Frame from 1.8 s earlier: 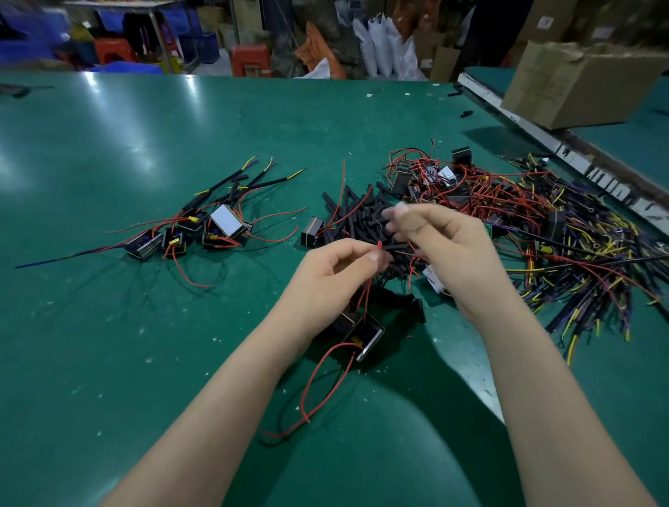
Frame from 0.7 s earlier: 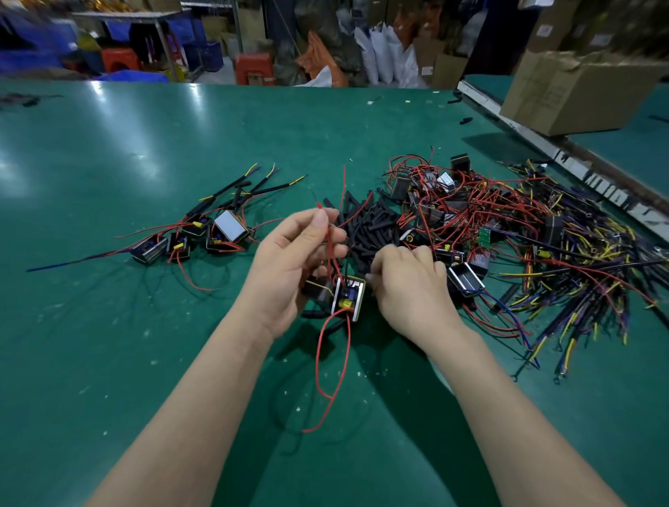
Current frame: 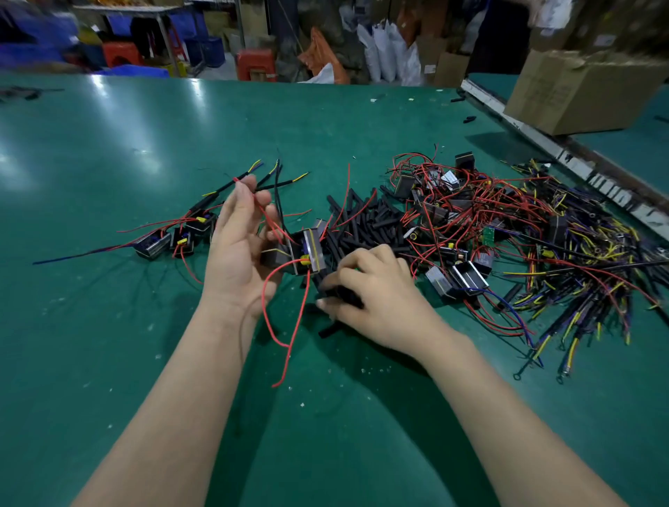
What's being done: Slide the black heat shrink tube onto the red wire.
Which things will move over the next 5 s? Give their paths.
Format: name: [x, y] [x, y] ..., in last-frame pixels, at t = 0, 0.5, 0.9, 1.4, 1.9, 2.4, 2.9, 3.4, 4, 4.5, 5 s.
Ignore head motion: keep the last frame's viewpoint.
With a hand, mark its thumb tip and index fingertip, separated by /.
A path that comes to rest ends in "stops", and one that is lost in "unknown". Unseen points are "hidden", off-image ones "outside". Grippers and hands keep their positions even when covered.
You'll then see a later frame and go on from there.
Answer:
black and silver modules with red wires: [303, 254] [300, 254] [305, 255] [345, 306] [349, 318] [349, 323] [349, 317] [349, 323] [352, 315] [355, 315] [359, 321]
black heat shrink tube: hidden hidden hidden [428, 190] [410, 199] [400, 208] [408, 207] [401, 202] [383, 221] [366, 230] [340, 230]
left hand: [248, 182]/[255, 179] [251, 184]/[257, 179] [257, 184]/[267, 181] [361, 236]/[365, 237] [371, 245]/[377, 250] [381, 253]/[382, 261] [372, 245]/[375, 247] [381, 250]/[380, 260] [372, 248]/[368, 239] [366, 245]/[363, 233] [373, 243]/[373, 239]
right hand: [316, 303]/[320, 285] [400, 234]/[395, 235] [368, 280]/[369, 277] [423, 196]/[434, 185] [414, 197]/[427, 188] [405, 203]/[412, 192] [415, 197]/[425, 187] [405, 202]/[411, 189] [385, 213]/[403, 189] [368, 230]/[366, 219] [371, 224]/[374, 222]

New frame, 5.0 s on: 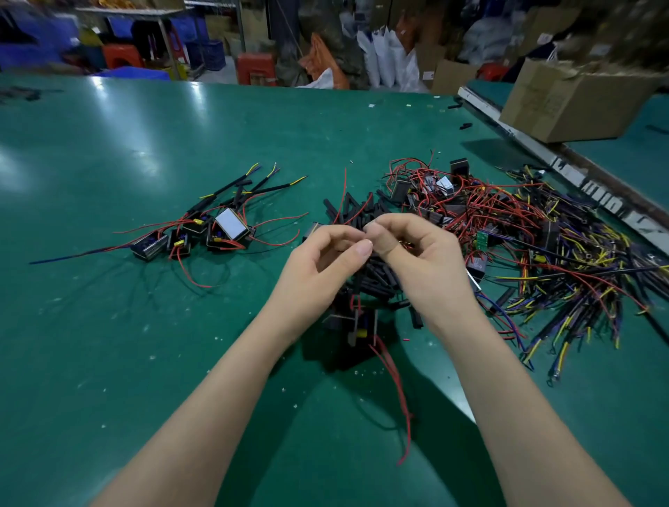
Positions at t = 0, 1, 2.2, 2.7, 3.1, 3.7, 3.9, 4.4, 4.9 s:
black and silver modules with red wires: [353, 324] [301, 271] [340, 311] [336, 317] [334, 316] [337, 313] [336, 311] [339, 313] [335, 318]
black heat shrink tube: [335, 234] [284, 234] hidden hidden hidden hidden hidden hidden hidden
black heat shrink tube: hidden hidden hidden [406, 214] [402, 212] [391, 218] [395, 216] [383, 221] [370, 231]
left hand: [367, 247]/[368, 243] [279, 195]/[285, 200] [355, 246]/[354, 244] [354, 248]/[362, 248] [349, 246]/[355, 246] [350, 244]/[356, 243] [348, 243]/[352, 241] [354, 244]/[359, 242] [347, 241]/[354, 252]
right hand: [366, 228]/[368, 226] [362, 281]/[365, 277] [392, 305]/[385, 285] [405, 217]/[403, 206] [403, 216]/[404, 207] [393, 224]/[390, 212] [398, 220]/[395, 209] [390, 219]/[392, 209] [374, 237]/[371, 224]

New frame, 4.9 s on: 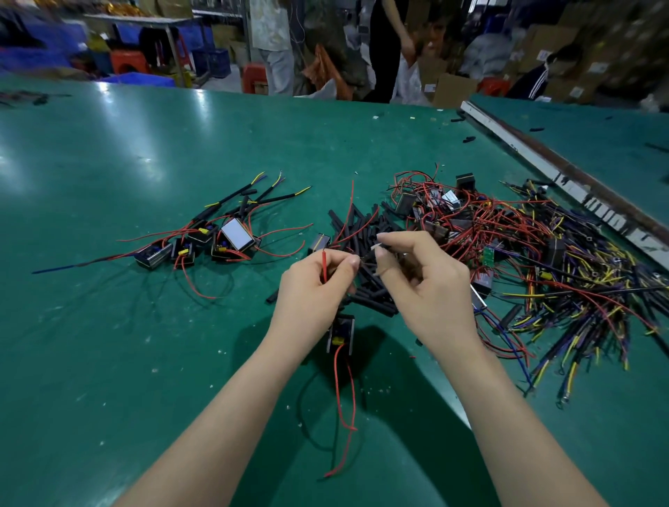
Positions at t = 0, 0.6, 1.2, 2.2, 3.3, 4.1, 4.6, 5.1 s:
black and silver modules with red wires: [341, 333] [342, 340] [340, 337] [337, 340] [341, 348] [333, 346] [336, 354] [339, 351]
black heat shrink tube: [377, 247] [375, 248] [374, 249] [385, 240] [374, 268] hidden hidden hidden
left hand: [353, 255]/[361, 267] [358, 261]/[363, 276] [351, 257]/[354, 274] [355, 268]/[360, 276] [366, 271]/[377, 279] [358, 270]/[373, 283] [365, 282]/[366, 294] [357, 274]/[359, 285]
right hand: [382, 252]/[379, 240] [381, 244]/[385, 230] [375, 249]/[380, 236] [392, 240]/[388, 226] [377, 263]/[374, 257] [369, 267]/[364, 238] [374, 277]/[375, 298] [370, 281]/[364, 266]

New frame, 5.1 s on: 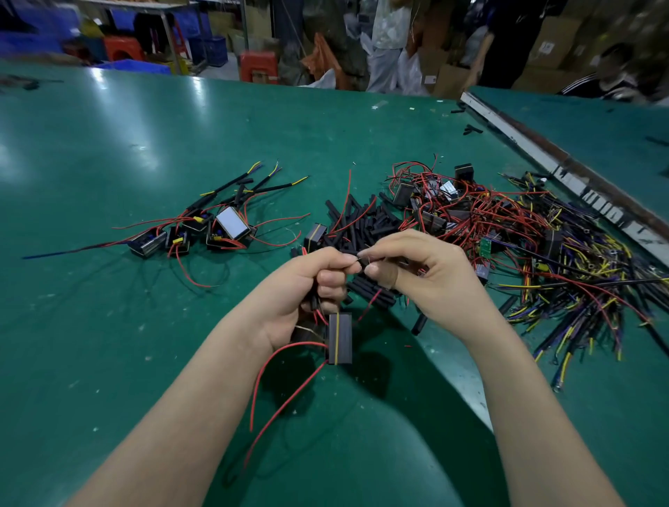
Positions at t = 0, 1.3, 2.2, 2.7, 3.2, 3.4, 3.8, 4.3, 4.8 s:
black and silver modules with red wires: [334, 338] [329, 330] [314, 325] [339, 342] [321, 331] [315, 326] [314, 319] [310, 316] [339, 336]
left hand: [353, 261]/[355, 272] [354, 261]/[349, 266] [370, 267]/[359, 267] [357, 264]/[354, 278] [355, 261]/[355, 272] [373, 266]/[362, 270] [369, 264]/[363, 269] [362, 248]/[357, 256] [370, 267]/[374, 276]
right hand: [366, 268]/[360, 253] [359, 258]/[361, 280] [361, 258]/[350, 236] [358, 255]/[368, 284] [372, 265]/[363, 264] [371, 264]/[357, 253] [366, 248]/[367, 255] [377, 247]/[378, 239] [374, 248]/[373, 268]

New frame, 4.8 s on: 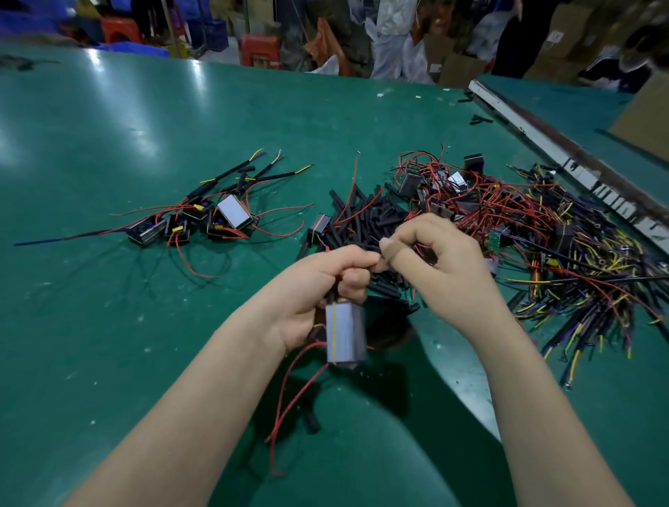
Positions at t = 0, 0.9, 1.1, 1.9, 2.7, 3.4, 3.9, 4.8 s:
black and silver modules with red wires: [345, 332] [310, 317] [322, 325] [336, 332] [311, 316] [354, 358] [334, 337] [303, 315]
left hand: [378, 262]/[383, 271] [374, 264]/[363, 265] [368, 257]/[366, 265] [369, 256]/[367, 267] [372, 254]/[367, 259] [385, 274]/[391, 286] [372, 254]/[372, 264] unknown
right hand: [383, 242]/[381, 262] [377, 261]/[370, 256] [380, 248]/[376, 264] [382, 254]/[373, 242] [387, 246]/[378, 225] [381, 254]/[390, 282] [386, 253]/[379, 232] [379, 250]/[370, 234]

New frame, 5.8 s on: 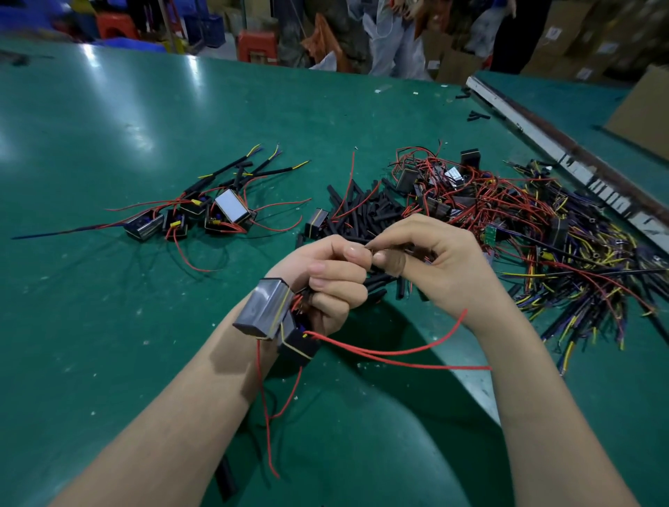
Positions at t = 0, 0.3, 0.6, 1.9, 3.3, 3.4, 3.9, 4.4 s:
black and silver modules with red wires: [274, 317] [325, 330] [304, 323] [298, 338] [305, 324] [297, 322] [326, 335] [297, 318]
right hand: [372, 255]/[368, 244] [377, 239]/[377, 250] [376, 243]/[367, 233] [373, 245]/[362, 243] [400, 226]/[382, 229] [389, 244]/[374, 236] [384, 239]/[390, 269] [380, 236]/[385, 249]

